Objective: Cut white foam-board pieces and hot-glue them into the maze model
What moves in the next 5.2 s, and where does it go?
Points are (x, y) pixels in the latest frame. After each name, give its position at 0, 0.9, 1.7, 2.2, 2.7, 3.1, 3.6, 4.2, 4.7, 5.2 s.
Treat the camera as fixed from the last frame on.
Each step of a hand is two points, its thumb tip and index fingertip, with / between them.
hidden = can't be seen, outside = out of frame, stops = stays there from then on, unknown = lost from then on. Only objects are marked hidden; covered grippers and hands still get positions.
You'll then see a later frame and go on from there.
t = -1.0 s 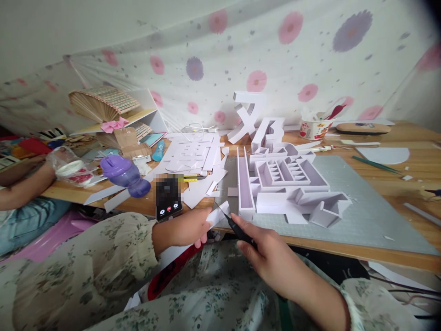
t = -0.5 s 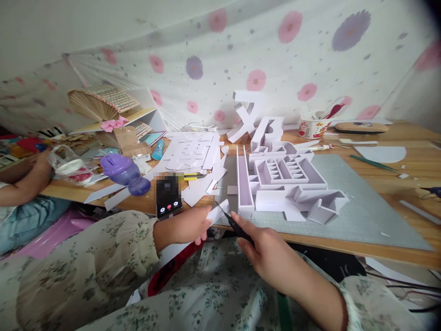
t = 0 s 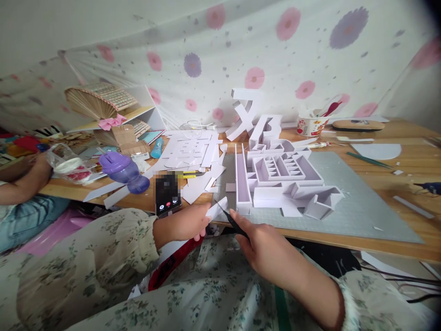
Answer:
black utility knife: (237, 227) (236, 228) (242, 235) (273, 246) (283, 251) (346, 245) (370, 196) (401, 207) stops
long white foam-board strip: (176, 246) (176, 247) (172, 236) (185, 129) (169, 121) (202, 148) stops
small white foam-board rectangle: hidden hidden (227, 199) (227, 199) (227, 199) (227, 199) (225, 196) (297, 222) (303, 229) (293, 234)
left hand: (214, 221)/(212, 223) (215, 221)/(210, 222) (207, 213)/(206, 208) (197, 157)/(193, 153) (223, 145)/(232, 149) (218, 182)/(216, 175) (221, 202)/(219, 190) (269, 230)/(284, 208) (293, 261)/(282, 210) (284, 253)/(277, 213)
right hand: (240, 238)/(230, 212) (240, 240)/(232, 215) (244, 244)/(231, 217) (271, 259)/(258, 228) (280, 264)/(270, 233) (334, 250)/(329, 217) (376, 209)/(373, 191) (282, 228)/(274, 226) (294, 230)/(287, 238) (287, 234)/(266, 228)

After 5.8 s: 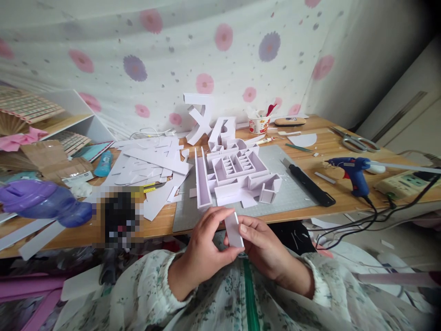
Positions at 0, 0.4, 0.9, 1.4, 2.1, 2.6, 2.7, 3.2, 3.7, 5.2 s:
black utility knife: (309, 184) (309, 184) (309, 184) (309, 184) (314, 179) (263, 248) (262, 249) (259, 247) (258, 246) (261, 232)
left hand: (236, 241)/(235, 212) (239, 244)/(236, 215) (249, 259)/(237, 219) (242, 247)/(234, 216) (236, 243)/(226, 209) (240, 256)/(233, 215) (240, 256)/(233, 216) (238, 263)/(232, 219) (237, 268)/(232, 222) (242, 251)/(233, 220)
right hand: (239, 228)/(226, 232) (241, 222)/(228, 232) (243, 231)/(227, 237) (243, 229)/(233, 234) (311, 180)/(308, 167) (263, 263)/(249, 242) (263, 262)/(249, 242) (263, 263)/(249, 242) (260, 262)/(248, 242) (241, 241)/(246, 241)

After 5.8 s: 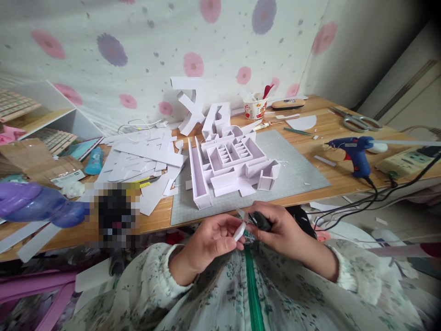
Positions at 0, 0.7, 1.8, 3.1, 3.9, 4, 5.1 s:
black utility knife: (260, 221) (261, 236) (258, 229) (262, 216) (298, 158) (294, 157) (310, 162)
small white foam-board rectangle: (239, 232) (234, 231) (234, 246) (239, 234) (239, 217) (239, 212) hidden
left hand: (235, 243)/(243, 231) (238, 254)/(232, 217) (240, 273)/(233, 225) (230, 246)/(239, 219) (229, 212)/(231, 214) (228, 208)/(231, 207) (245, 176)/(247, 181)
right hand: (247, 226)/(248, 229) (266, 240)/(257, 239) (262, 236)/(251, 230) (247, 232)/(250, 227) (307, 167)/(298, 154) (302, 165)/(295, 153) (287, 191)/(282, 190)

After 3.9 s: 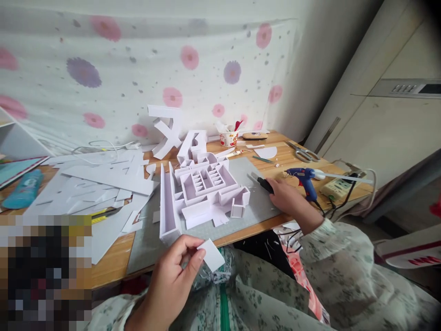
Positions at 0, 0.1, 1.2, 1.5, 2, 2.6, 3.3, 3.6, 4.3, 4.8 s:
black utility knife: (266, 185) (263, 184) (275, 190) stops
left hand: (200, 250)/(203, 251) (200, 245)/(203, 243) (219, 205)/(221, 210) (223, 203)/(224, 209) (225, 204)/(227, 210) (224, 203)/(229, 209) (225, 205)/(230, 210) (224, 204)/(229, 210) (225, 205)/(229, 205) (224, 204)/(229, 204)
right hand: (274, 193)/(266, 181) (270, 191)/(263, 180) (257, 219)/(253, 218) (254, 218)/(252, 218) (254, 219)/(252, 218) (254, 219)/(251, 219) (254, 220)/(251, 219) (254, 219)/(251, 218) (252, 219)/(249, 219) (311, 188)/(316, 182)

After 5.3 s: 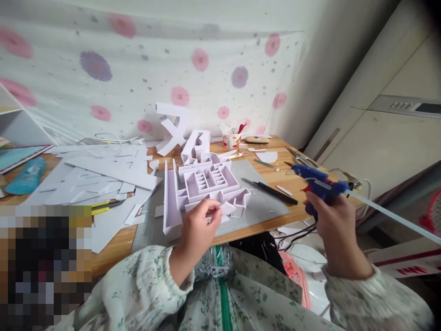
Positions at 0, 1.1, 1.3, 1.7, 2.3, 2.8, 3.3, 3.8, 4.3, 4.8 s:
small white foam-board rectangle: (228, 209) (208, 227) (209, 227) (219, 240) (259, 302) (259, 292) (264, 304) outside outside outside
blue hot glue gun: (321, 187) (271, 234) (271, 234) (267, 226) (234, 221) (219, 220) (221, 222) (217, 232) (234, 218) (234, 215)
left hand: (219, 209)/(221, 208) (201, 226)/(194, 224) (201, 226)/(193, 224) (212, 239)/(210, 235) (243, 284)/(237, 279) (241, 278)/(237, 276) (248, 287)/(242, 285) (244, 311)/(234, 306) (251, 313)/(241, 310) (255, 312)/(245, 311)
right hand: (306, 192)/(307, 191) (251, 249)/(252, 242) (252, 249)/(254, 246) (256, 243)/(249, 234) (247, 219)/(222, 228) (265, 233)/(264, 215) (264, 229)/(260, 222) (236, 238)/(233, 236) (241, 234)/(231, 243) (230, 258)/(225, 240)

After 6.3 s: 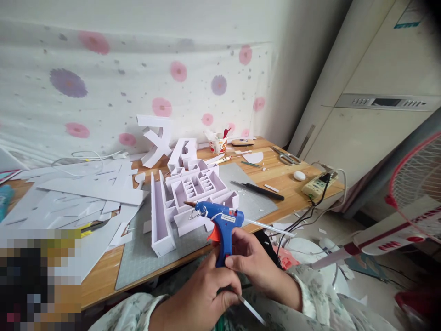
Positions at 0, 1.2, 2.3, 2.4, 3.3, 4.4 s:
small white foam-board rectangle: (253, 310) (178, 227) (181, 231) (181, 231) (180, 231) (173, 230)
blue hot glue gun: (223, 221) (242, 226) (243, 229) (244, 228) (243, 230) (241, 236)
left hand: (236, 297)/(240, 303) (171, 231)/(167, 233) (172, 234)/(168, 236) (173, 235)/(168, 236) (172, 234)/(167, 234) (164, 235)/(160, 234)
right hand: (225, 267)/(219, 246) (228, 245)/(229, 245) (226, 249)/(228, 248) (227, 249)/(227, 243) (225, 251)/(229, 252) (226, 256)/(227, 256)

